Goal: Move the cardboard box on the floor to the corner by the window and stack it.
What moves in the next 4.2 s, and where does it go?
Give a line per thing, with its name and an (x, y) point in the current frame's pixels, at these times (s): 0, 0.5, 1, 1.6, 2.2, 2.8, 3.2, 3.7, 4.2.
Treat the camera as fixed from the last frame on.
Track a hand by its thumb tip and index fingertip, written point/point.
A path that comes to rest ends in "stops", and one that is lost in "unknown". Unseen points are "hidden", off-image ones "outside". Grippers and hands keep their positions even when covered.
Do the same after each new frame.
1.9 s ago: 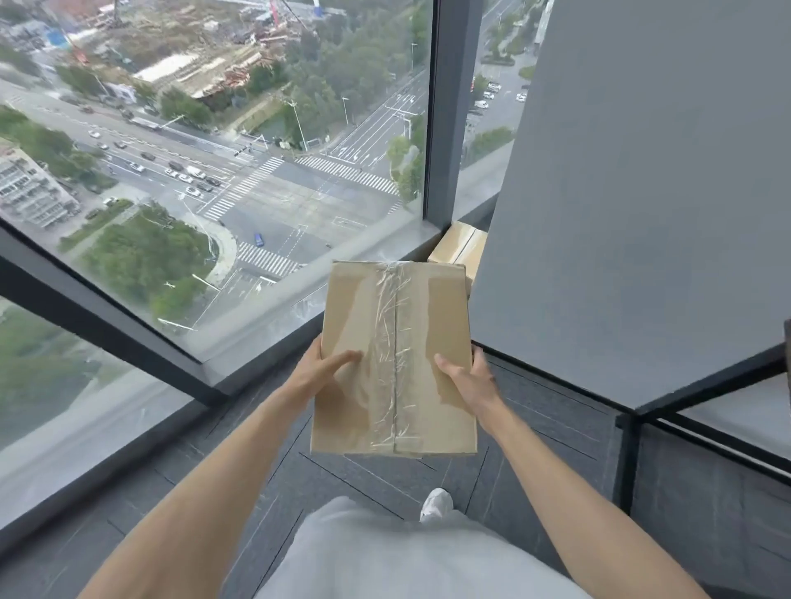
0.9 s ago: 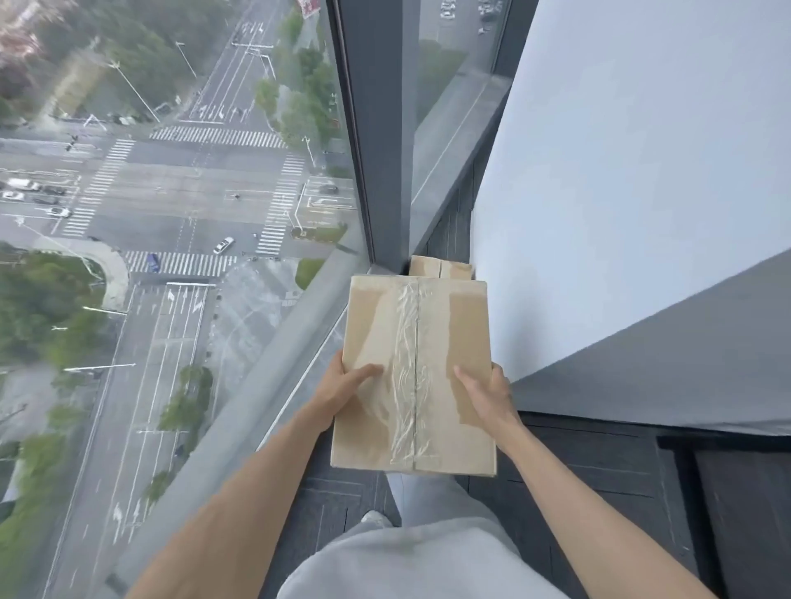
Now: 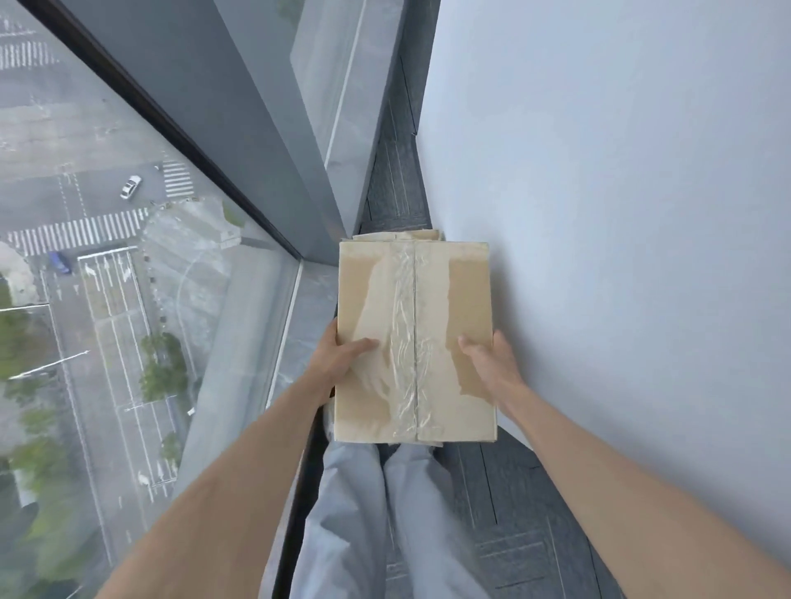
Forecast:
cardboard box with clear wrinkled tape: (415, 341) (410, 301) (411, 277) (411, 270) (409, 272) (414, 276) (418, 277) (412, 285) (412, 285)
left hand: (378, 341)/(356, 322) (378, 307)/(360, 292) (382, 290)/(367, 276) (378, 281)/(365, 263) (377, 282)/(369, 268) (386, 283)/(372, 270) (388, 284)/(372, 268) (339, 293)/(346, 293) (547, 580)/(561, 532)
right hand: (459, 338)/(467, 332) (438, 300)/(454, 298) (438, 282)/(448, 272) (443, 275)/(442, 265) (441, 278)/(438, 269) (439, 281)/(440, 284) (433, 286)/(434, 273) (456, 294)/(458, 274) outside

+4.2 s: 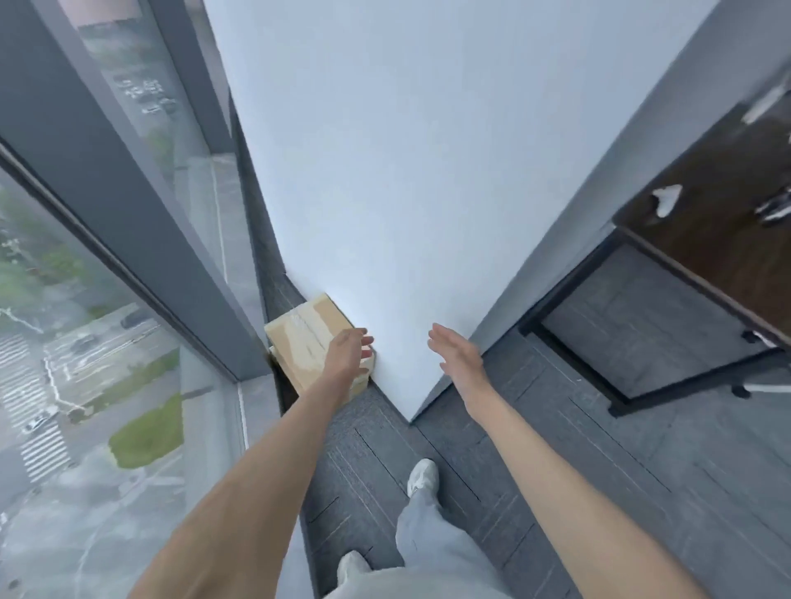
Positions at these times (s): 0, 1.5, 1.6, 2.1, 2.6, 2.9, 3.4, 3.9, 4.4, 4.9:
left hand: (357, 334)/(367, 332) outside outside outside outside outside outside outside outside outside
right hand: (427, 344)/(429, 327) outside outside unknown

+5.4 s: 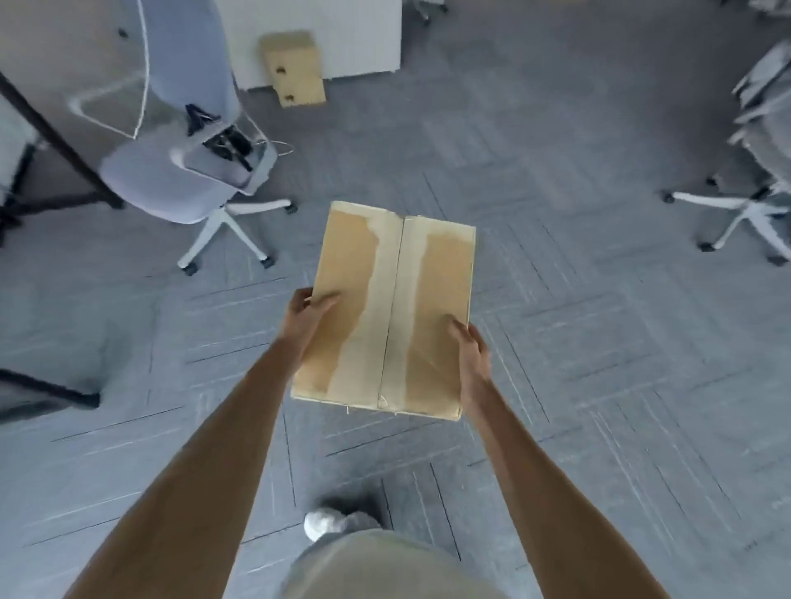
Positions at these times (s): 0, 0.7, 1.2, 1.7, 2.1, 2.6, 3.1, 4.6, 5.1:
cardboard box with pale torn strip: (388, 309) outside outside outside outside outside outside outside outside
left hand: (340, 294)/(326, 292) outside outside unknown
right hand: (452, 320)/(453, 314) outside outside outside outside outside outside outside outside

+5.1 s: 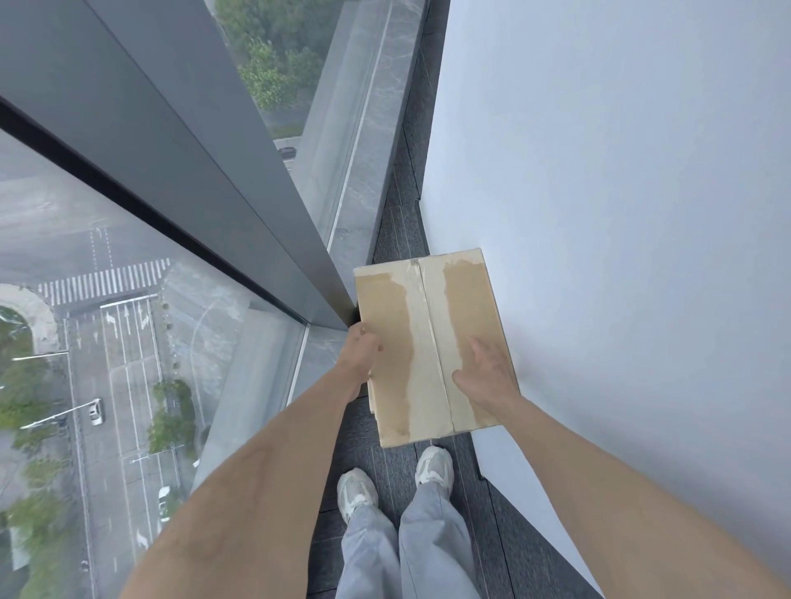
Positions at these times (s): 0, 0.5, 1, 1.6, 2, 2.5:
cardboard box with pale torn strip: (433, 347) (436, 348) (433, 343) (429, 326) (431, 327) (432, 332)
left hand: (377, 349)/(375, 326) (381, 376)/(374, 355) (371, 367)/(370, 342) (368, 357)/(369, 326) (369, 365)/(371, 328) (372, 370)/(364, 333)
right hand: (462, 374)/(469, 343) (438, 431)/(456, 358) (467, 423)/(435, 365) (462, 405)/(428, 351) (463, 406)/(431, 353) (462, 413)/(428, 367)

